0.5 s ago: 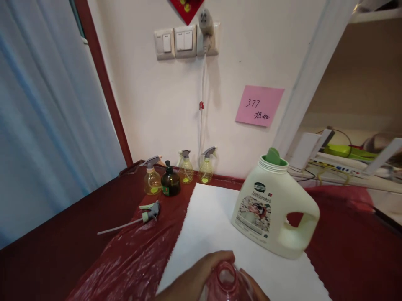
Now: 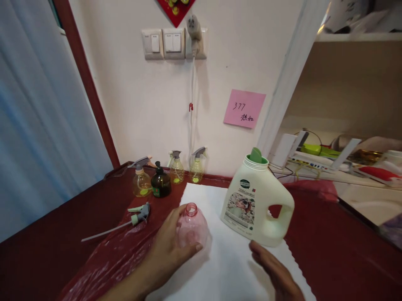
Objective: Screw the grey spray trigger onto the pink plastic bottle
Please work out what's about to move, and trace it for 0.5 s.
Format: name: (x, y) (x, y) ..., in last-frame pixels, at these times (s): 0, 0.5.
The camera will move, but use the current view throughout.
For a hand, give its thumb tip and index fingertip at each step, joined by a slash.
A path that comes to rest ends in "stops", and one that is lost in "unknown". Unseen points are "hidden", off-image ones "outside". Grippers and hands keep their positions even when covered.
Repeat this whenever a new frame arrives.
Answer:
left hand: (199, 243)/(189, 207) (196, 251)/(191, 215)

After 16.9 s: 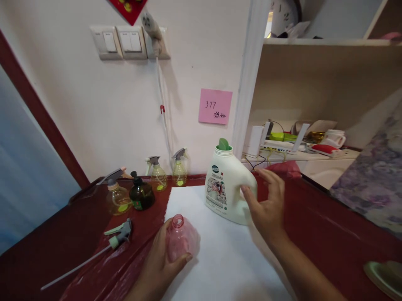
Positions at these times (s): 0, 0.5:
left hand: (186, 250)/(175, 220) (178, 260)/(166, 214)

